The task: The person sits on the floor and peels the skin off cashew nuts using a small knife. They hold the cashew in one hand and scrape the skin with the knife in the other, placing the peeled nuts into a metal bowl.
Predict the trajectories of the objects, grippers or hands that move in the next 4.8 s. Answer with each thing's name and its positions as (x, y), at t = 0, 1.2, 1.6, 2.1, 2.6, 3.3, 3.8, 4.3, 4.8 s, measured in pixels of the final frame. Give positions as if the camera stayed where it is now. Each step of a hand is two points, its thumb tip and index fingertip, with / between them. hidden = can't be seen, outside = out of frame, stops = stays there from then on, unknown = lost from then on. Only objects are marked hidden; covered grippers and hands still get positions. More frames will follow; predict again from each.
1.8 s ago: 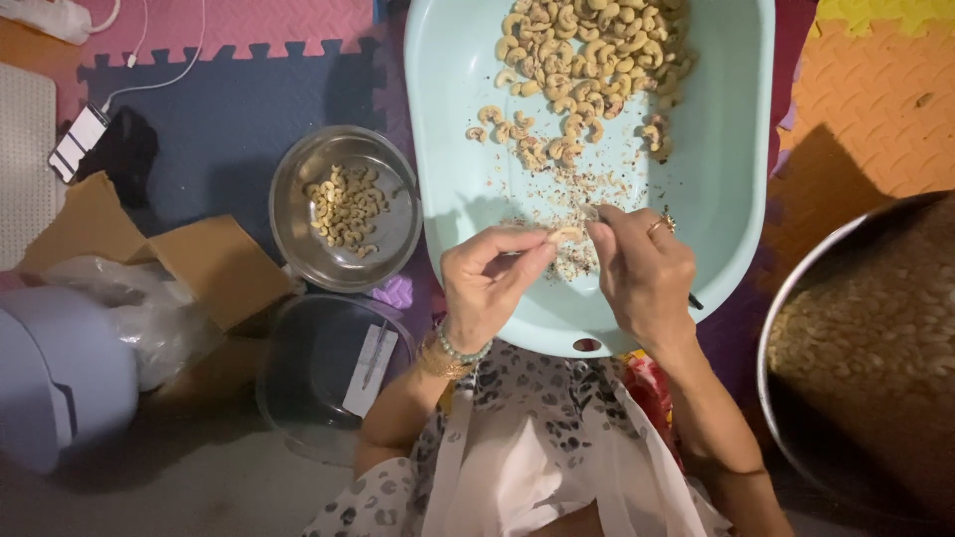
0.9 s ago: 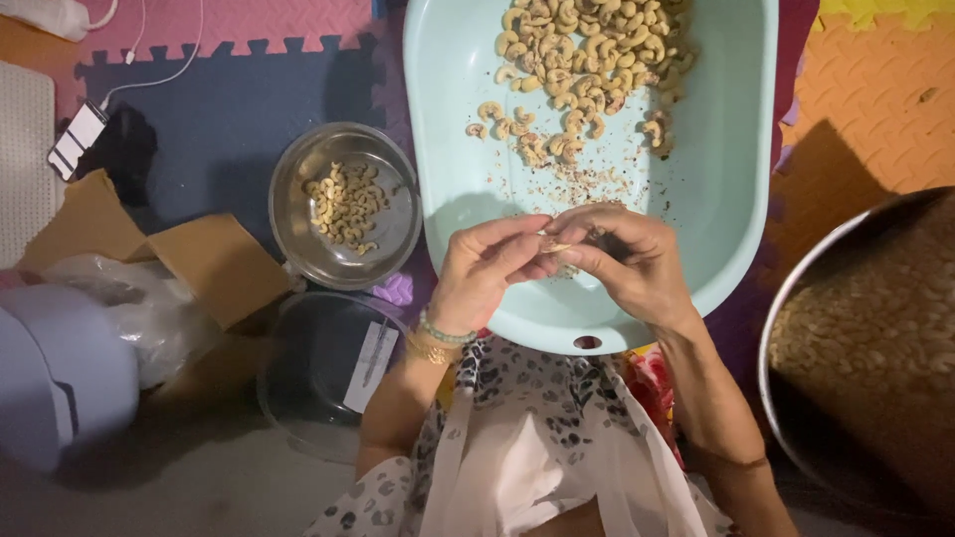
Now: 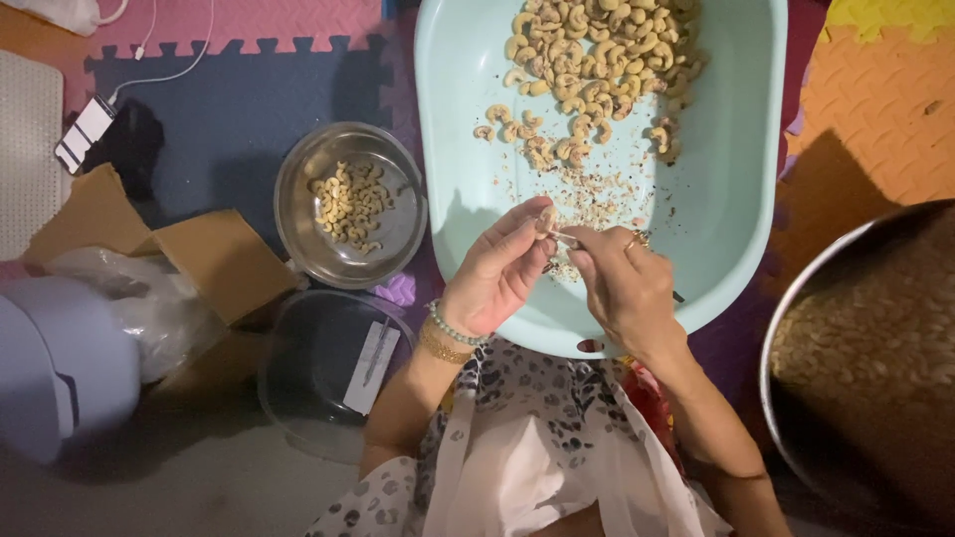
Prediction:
cashew nut: (546, 222) (551, 227) (550, 231) (569, 244) (556, 250) (559, 247) (531, 215) (516, 206) (544, 210)
small black-handled knife: (615, 265) (626, 269) (621, 272) (619, 253) (607, 265) (603, 257) (589, 249) (574, 242) (594, 223)
left hand: (527, 227)/(543, 199) (535, 237)/(543, 208) (533, 238)/(543, 210) (543, 255)/(559, 229) (534, 240)/(550, 225) (548, 261)/(552, 233) (529, 226)/(522, 223) (514, 217)/(508, 216) (534, 225)/(525, 216)
right hand: (576, 252)/(568, 226) (575, 251)/(566, 235) (575, 254)/(565, 242) (579, 248)/(578, 227) (553, 263)/(573, 246) (584, 253)/(572, 236) (563, 250)/(548, 231) (552, 236)/(537, 220) (556, 216)/(550, 196)

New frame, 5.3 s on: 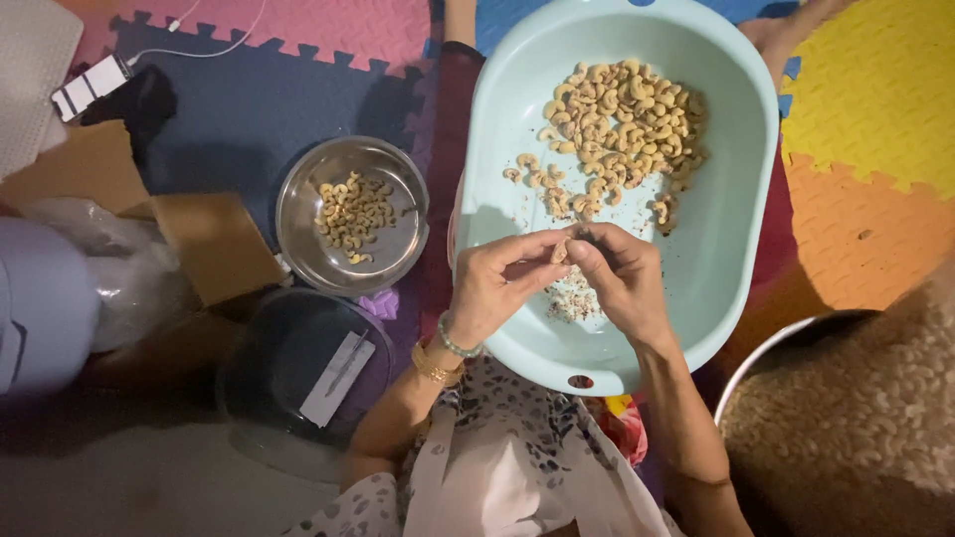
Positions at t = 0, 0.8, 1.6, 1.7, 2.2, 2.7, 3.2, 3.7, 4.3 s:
cashew nut: (563, 251) (544, 218) (547, 211) (548, 209) (524, 224) (530, 213) (548, 218) (548, 227) (546, 227)
small black-handled knife: (607, 257) (602, 242) (606, 245) (610, 248) (602, 225) (602, 230) (613, 262) stops
left hand: (562, 269)/(563, 235) (553, 243)/(544, 201) (552, 238)/(548, 201) (556, 236)/(551, 198) (537, 244)/(521, 210) (540, 228)/(530, 196) (552, 243)/(545, 203) (551, 250)/(544, 212) (551, 250)/(544, 214)
right hand: (570, 241)/(562, 237) (575, 234)/(556, 219) (570, 234)/(554, 226) (572, 235)/(556, 225) (567, 209)/(555, 198) (569, 215)/(555, 204) (570, 249)/(557, 236) (567, 250)/(560, 247) (568, 252)/(559, 247)

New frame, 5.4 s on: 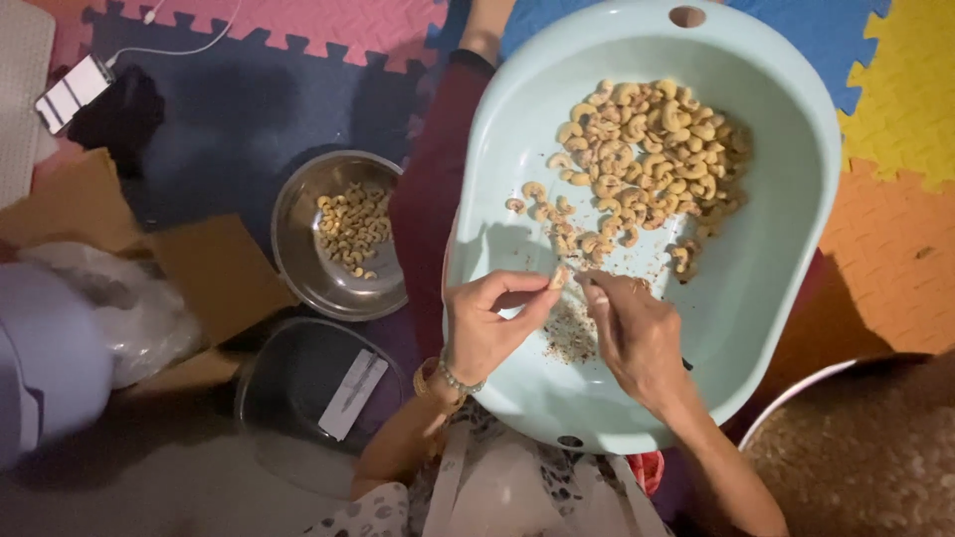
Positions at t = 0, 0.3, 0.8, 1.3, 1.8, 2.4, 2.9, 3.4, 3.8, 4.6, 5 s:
cashew nut: (560, 277) (554, 269) (550, 271) (567, 285) (553, 278) (549, 282) (550, 295) (550, 282) (551, 289) (555, 285) (559, 297)
small black-handled knife: (630, 318) (622, 324) (624, 325) (613, 301) (619, 326) (625, 327) (630, 318) (622, 330) (625, 326) (624, 331) (639, 316)
left hand: (556, 296)/(546, 283) (552, 287)/(540, 274) (552, 289)/(538, 274) (562, 307)/(550, 292) (553, 298)/(547, 269) (547, 303)/(541, 275) (548, 310)/(544, 283) (552, 306)/(543, 278) (551, 306)/(546, 281) (554, 310)/(545, 283) (554, 319)/(554, 297)
right hand: (599, 288)/(579, 280) (579, 301)/(566, 293) (578, 294)/(568, 288) (575, 290)/(574, 275) (579, 311)/(565, 296) (573, 309)/(568, 301) (589, 289)/(580, 276) (577, 309)/(567, 311) (581, 300)/(572, 290) (581, 307)/(567, 297) (598, 286)/(587, 282)

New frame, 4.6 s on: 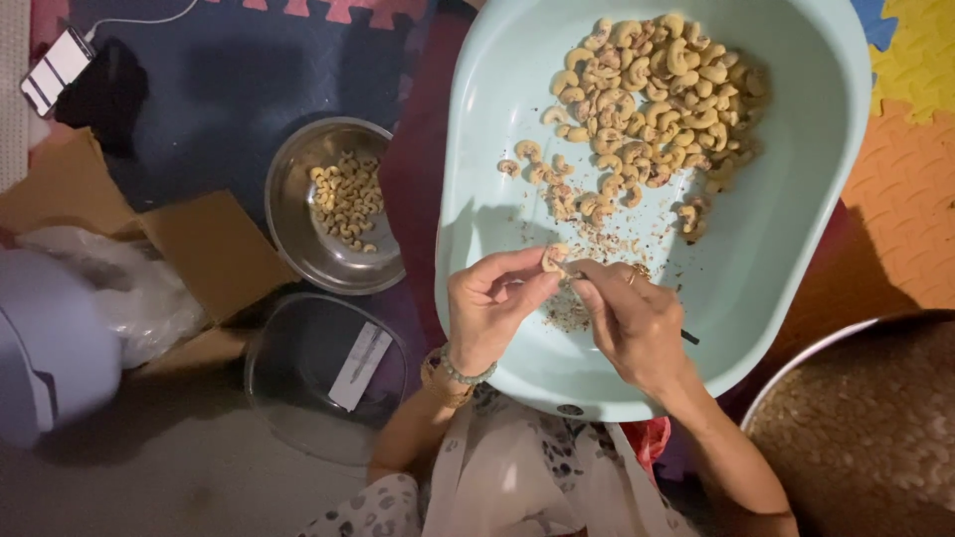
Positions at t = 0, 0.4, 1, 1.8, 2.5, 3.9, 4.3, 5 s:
cashew nut: (555, 258) (559, 270) (557, 262) (564, 286) (549, 265) (552, 278) (549, 263) (561, 280)
small black-handled knife: (628, 304) (644, 288) (633, 310) (619, 286) (605, 300) (627, 307) (620, 312) (632, 307)
left hand: (554, 284)/(544, 256) (554, 293)/(554, 270) (549, 283)/(542, 264) (551, 305)/(554, 282) (538, 272)/(536, 254) (542, 277)/(546, 266) (539, 271)/(536, 257) (551, 283)/(556, 271)
right hand: (582, 281)/(568, 270) (600, 258)/(589, 253) (578, 289)/(577, 287) (575, 273)/(575, 263) (572, 286)/(563, 274) (590, 279)/(577, 264) (576, 290)/(565, 278) (593, 280)/(582, 269)

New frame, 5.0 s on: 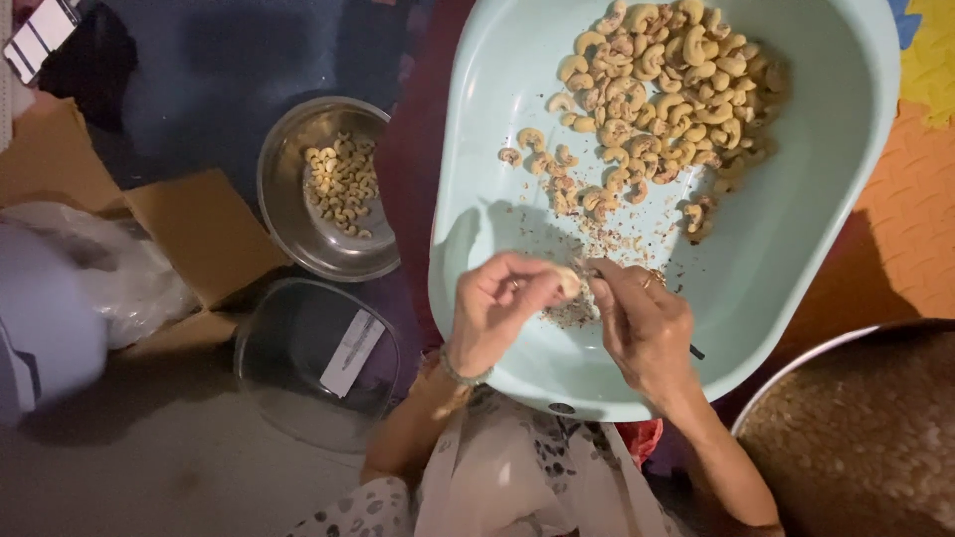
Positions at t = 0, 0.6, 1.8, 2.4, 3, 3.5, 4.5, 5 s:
cashew nut: (567, 280) (558, 261) (566, 268) (562, 268) (564, 271) (569, 279) stops
small black-handled knife: (639, 310) (627, 315) (637, 319) (627, 312) (630, 322) (638, 302) (638, 331) (633, 330)
left hand: (557, 283)/(561, 270) (550, 272)/(546, 258) (553, 271)/(555, 260) (551, 279)/(549, 263) (560, 284)/(551, 270) (556, 290)/(552, 276) (567, 294)/(554, 278) (574, 291)/(558, 280)
right hand: (599, 280)/(588, 269) (587, 294)/(572, 281) (592, 296)/(581, 284) (600, 294)/(587, 278) (590, 293)/(579, 280) (615, 273)/(599, 262) (597, 307)/(583, 296) (591, 305)/(580, 295)

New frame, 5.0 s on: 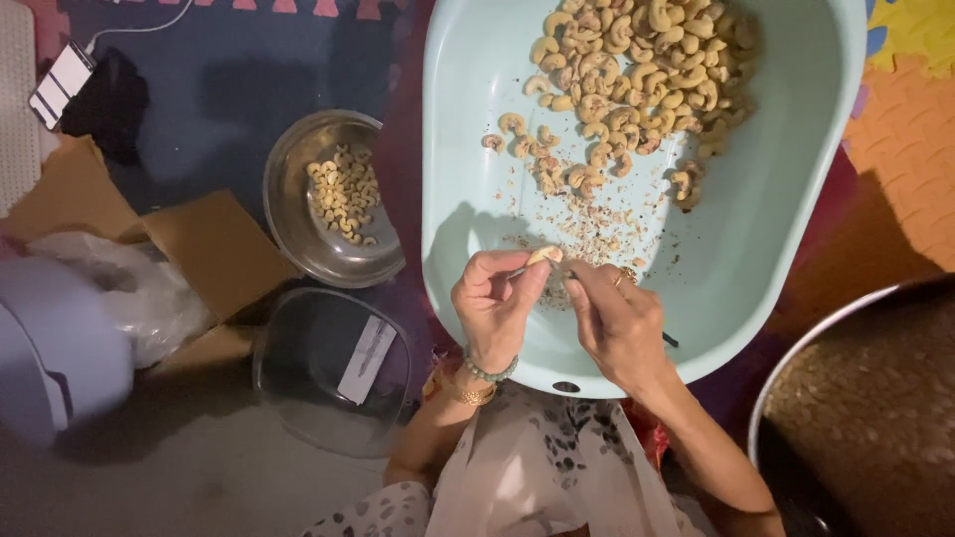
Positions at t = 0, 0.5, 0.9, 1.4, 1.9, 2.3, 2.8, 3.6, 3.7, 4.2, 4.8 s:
cashew nut: (545, 255) (533, 249) (535, 240) (566, 234) (572, 250) (558, 243) (550, 238) (553, 248) (553, 247) (549, 244) (544, 239)
small black-handled knife: (615, 301) (618, 294) (613, 263) (618, 257) (623, 292) (618, 298) (615, 294) (622, 301) (622, 299) (628, 291) (619, 293)
left hand: (552, 267)/(537, 258) (532, 259)/(517, 253) (532, 252)/(518, 238) (569, 250)/(565, 230) (571, 263)/(572, 243) (554, 250)/(554, 229) (547, 252)/(544, 231) (548, 257)/(547, 240) (547, 256)/(549, 239) (544, 255)/(546, 234) (540, 252)/(536, 232)
right hand: (572, 280)/(561, 271) (568, 267)/(559, 255) (584, 241)/(569, 231) (582, 241)/(581, 225) (596, 259)/(580, 237) (576, 270)/(566, 244) (570, 263)/(561, 247) (576, 269)/(564, 255) (577, 266)/(566, 253) (588, 257)/(572, 240) (570, 265)/(562, 255)

